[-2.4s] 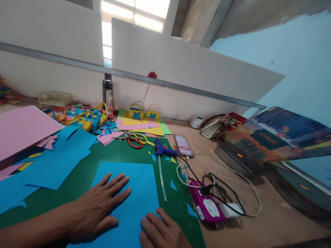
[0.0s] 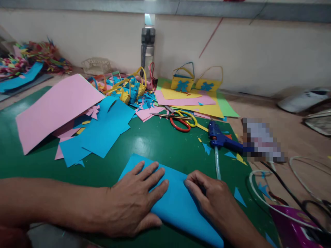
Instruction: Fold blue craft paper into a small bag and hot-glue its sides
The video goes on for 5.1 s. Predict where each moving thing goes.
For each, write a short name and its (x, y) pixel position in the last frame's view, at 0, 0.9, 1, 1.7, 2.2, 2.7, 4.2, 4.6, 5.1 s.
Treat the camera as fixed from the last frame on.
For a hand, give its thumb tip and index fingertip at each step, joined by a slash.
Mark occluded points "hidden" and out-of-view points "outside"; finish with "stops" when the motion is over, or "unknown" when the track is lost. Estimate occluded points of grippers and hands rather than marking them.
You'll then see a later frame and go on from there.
blue craft paper sheet: (168, 198) (168, 194) (169, 193) (169, 192) (170, 192) (170, 191) (166, 197) stops
left hand: (162, 228)/(168, 187) (164, 219)/(168, 177) stops
right hand: (185, 178)/(187, 189) (186, 175)/(190, 187) (186, 175)/(190, 187) (187, 175)/(191, 188) (187, 176)/(192, 189) (187, 176)/(192, 189) (197, 186)/(201, 195) stops

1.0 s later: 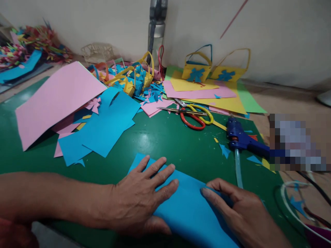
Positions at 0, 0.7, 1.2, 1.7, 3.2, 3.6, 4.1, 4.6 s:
right hand: (202, 183)/(205, 198) (202, 184)/(207, 199) (203, 185)/(207, 200) (203, 185)/(208, 199) (214, 196)/(218, 207) (215, 194)/(217, 205) stops

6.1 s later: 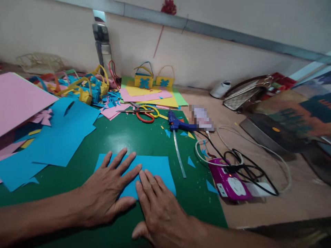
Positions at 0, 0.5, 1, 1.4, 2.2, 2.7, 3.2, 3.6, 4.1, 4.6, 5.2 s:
blue craft paper sheet: (134, 177) (135, 179) (135, 165) (131, 163) (134, 163) (131, 165) (131, 165) (131, 164) (140, 133) (138, 161) (139, 162)
left hand: (134, 201)/(142, 169) (132, 193)/(143, 169) (133, 178)/(141, 157) (136, 212)/(150, 176) unknown
right hand: (127, 242)/(135, 184) (149, 227)/(151, 177) (140, 207)/(144, 165) (140, 199)/(143, 163) (143, 207)/(147, 179) (162, 211)/(159, 183) (169, 190)/(165, 180) (173, 189)/(170, 186) (198, 173)/(190, 140) (159, 168)/(152, 175) (152, 175)/(159, 184)

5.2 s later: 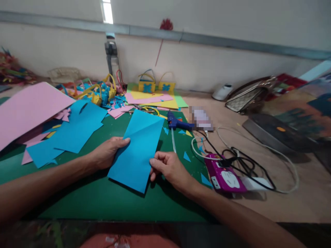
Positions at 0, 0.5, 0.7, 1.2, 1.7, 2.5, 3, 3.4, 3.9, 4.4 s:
blue craft paper sheet: (138, 149) (144, 157) (146, 167) (147, 170) (129, 120) (128, 147) (126, 148) (126, 148) (129, 147) (129, 147)
left hand: (134, 140)/(139, 146) (138, 147)/(143, 152) (140, 155)/(144, 161) (142, 159)/(140, 166) (106, 144)/(120, 132) (125, 180)/(138, 162) (125, 178)/(137, 165) (126, 177)/(137, 164) (139, 185)/(145, 165) (143, 183)/(149, 165)
right hand: (148, 158)/(154, 167) (158, 150)/(163, 158) (172, 140)/(171, 152) (179, 140)/(175, 156) (159, 154)/(155, 163) (148, 167)/(139, 160) (149, 170)/(141, 163) (166, 170)/(156, 163) (174, 172)/(163, 164) (163, 169)/(155, 163)

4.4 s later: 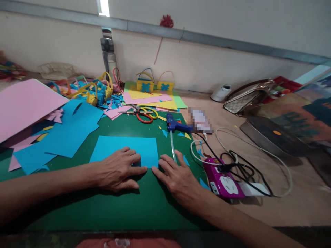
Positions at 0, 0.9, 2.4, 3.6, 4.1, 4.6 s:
blue craft paper sheet: (126, 152) (127, 151) (130, 151) (137, 159) (136, 149) (139, 146)
left hand: (140, 191)/(147, 171) (89, 175)/(98, 168) (128, 171)/(145, 169) (116, 163)/(126, 155) (114, 154)/(119, 154) (118, 142)/(124, 146)
right hand: (161, 175)/(152, 168) (170, 172)/(154, 167) (157, 138)/(153, 139) (166, 172)/(157, 172) (162, 153)/(160, 158) (157, 154)/(147, 146)

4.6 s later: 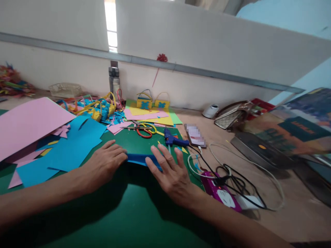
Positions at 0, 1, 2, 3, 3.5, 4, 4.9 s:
blue craft paper sheet: (141, 161) (127, 170) (132, 164) (135, 164) (133, 167) stops
left hand: (122, 156)/(126, 161) (126, 161)/(133, 158) (113, 185)/(107, 197) (117, 172)/(123, 161) (112, 178)/(122, 165) (130, 220)/(137, 186) (132, 238)/(140, 186)
right hand: (157, 167)/(148, 160) (149, 187)/(150, 191) (156, 188)/(155, 194) (154, 173)/(151, 169) (151, 174)/(151, 177) (150, 171)/(152, 179) (149, 169)/(151, 177)

